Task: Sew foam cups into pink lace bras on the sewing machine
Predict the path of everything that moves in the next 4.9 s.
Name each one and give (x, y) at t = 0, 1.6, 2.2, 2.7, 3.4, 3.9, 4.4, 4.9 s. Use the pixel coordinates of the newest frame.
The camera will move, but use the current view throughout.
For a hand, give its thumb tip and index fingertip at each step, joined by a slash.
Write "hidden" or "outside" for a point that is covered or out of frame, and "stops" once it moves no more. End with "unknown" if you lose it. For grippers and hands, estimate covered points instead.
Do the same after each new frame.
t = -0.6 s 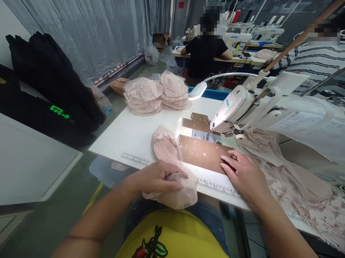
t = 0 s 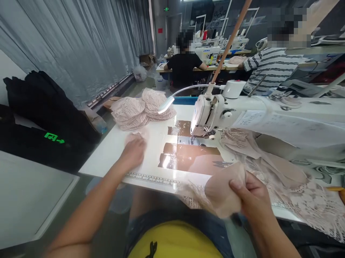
pink lace bra cup piece: (218, 191) (210, 169) (179, 213) (184, 213) (184, 187) (188, 183) (179, 189) (182, 184)
foam cup with pink mesh: (136, 141) (128, 142) stops
left hand: (145, 152)/(150, 146) (188, 222)/(197, 182) (166, 221)/(172, 231) (177, 215)/(182, 216) (148, 186)/(178, 187) (164, 226)/(153, 235) (176, 192)/(176, 188) (180, 172)/(180, 177)
right hand: (226, 180)/(223, 178) (208, 206)/(202, 201) (195, 197)/(200, 197) (185, 212)/(185, 203) (200, 185)/(198, 189) (198, 177)/(202, 181) (182, 181)/(184, 188) (183, 171)/(186, 178)

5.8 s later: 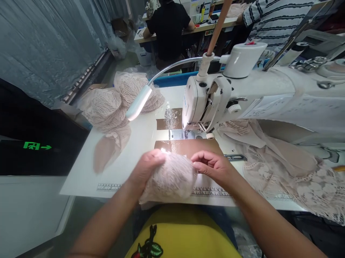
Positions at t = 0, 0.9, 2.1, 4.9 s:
pink lace bra cup piece: (171, 178) (174, 154) (170, 140) hidden
left hand: (166, 157)/(162, 160) (184, 147)/(187, 145) (180, 141)/(184, 131) unknown
right hand: (193, 163)/(192, 165) (197, 150)/(189, 151) (196, 147)/(186, 141) unknown

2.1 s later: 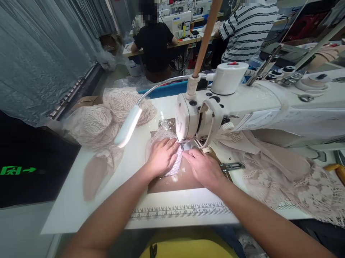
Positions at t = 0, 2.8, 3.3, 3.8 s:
pink lace bra cup piece: (166, 153) hidden outside (215, 217)
foam cup with pink mesh: (101, 172) (101, 172) (101, 172) (93, 185)

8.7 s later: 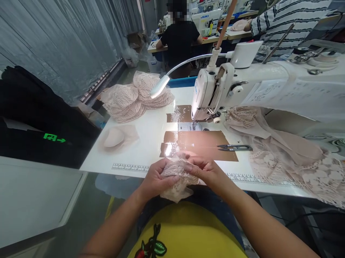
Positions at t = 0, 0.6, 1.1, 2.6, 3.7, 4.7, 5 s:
pink lace bra cup piece: (177, 178) (185, 180) (200, 184) (195, 202) (196, 197) (185, 184) (182, 179)
left hand: (179, 178)/(175, 172) (156, 166)/(165, 162) (165, 170)/(163, 165) (165, 193)/(172, 186) (176, 181)/(171, 187) (178, 191)/(179, 160) (182, 181)/(181, 179)
right hand: (184, 167)/(189, 175) (206, 158)/(203, 167) (200, 170)/(208, 181) (201, 204)/(207, 202) (233, 192)/(227, 197) (190, 182)/(193, 183) (187, 169)/(189, 175)

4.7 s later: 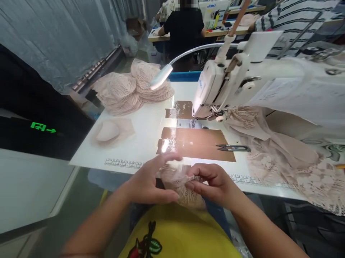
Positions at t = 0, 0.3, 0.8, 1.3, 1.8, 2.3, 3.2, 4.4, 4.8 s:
pink lace bra cup piece: (182, 185) (179, 179) (181, 173) (186, 170) (191, 169) (185, 158) (182, 135) (179, 127) (178, 134)
left hand: (175, 192)/(177, 160) (179, 182)/(177, 179) (181, 161)/(182, 166) (186, 162)/(187, 165) (193, 157)/(188, 163) (176, 135)/(172, 142) (196, 135)/(194, 139) (191, 130)/(193, 122) (180, 143)/(190, 141)
right hand: (188, 183)/(190, 184) (185, 169)/(187, 175) (184, 157)/(186, 163) (189, 155)/(190, 162) (194, 154)/(195, 159) (205, 142)/(201, 146) (201, 138)/(195, 140) (204, 136)/(194, 132) (204, 135)/(193, 133)

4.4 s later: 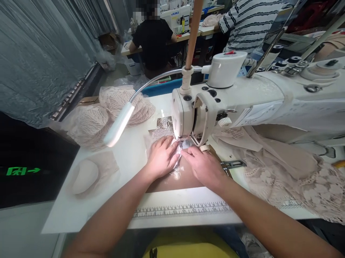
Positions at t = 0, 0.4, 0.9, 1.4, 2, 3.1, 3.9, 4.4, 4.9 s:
pink lace bra cup piece: (166, 152) (165, 162) (173, 188) (173, 186) (177, 182) (164, 168) (161, 168) stops
left hand: (179, 154)/(179, 143) (170, 174)/(181, 169) (178, 163)/(177, 161) (172, 154)/(163, 150) (185, 166)/(187, 163) (176, 166)/(181, 161) (175, 172)/(178, 171) (181, 179)/(184, 176) (182, 179)/(186, 176)
right hand: (194, 157)/(183, 154) (194, 159)/(182, 156) (191, 167)/(182, 167) (190, 166)/(181, 166) (194, 161)/(184, 156) (195, 157)/(185, 154) (194, 175)/(185, 175) (199, 181)/(187, 176) (199, 176)/(187, 171)

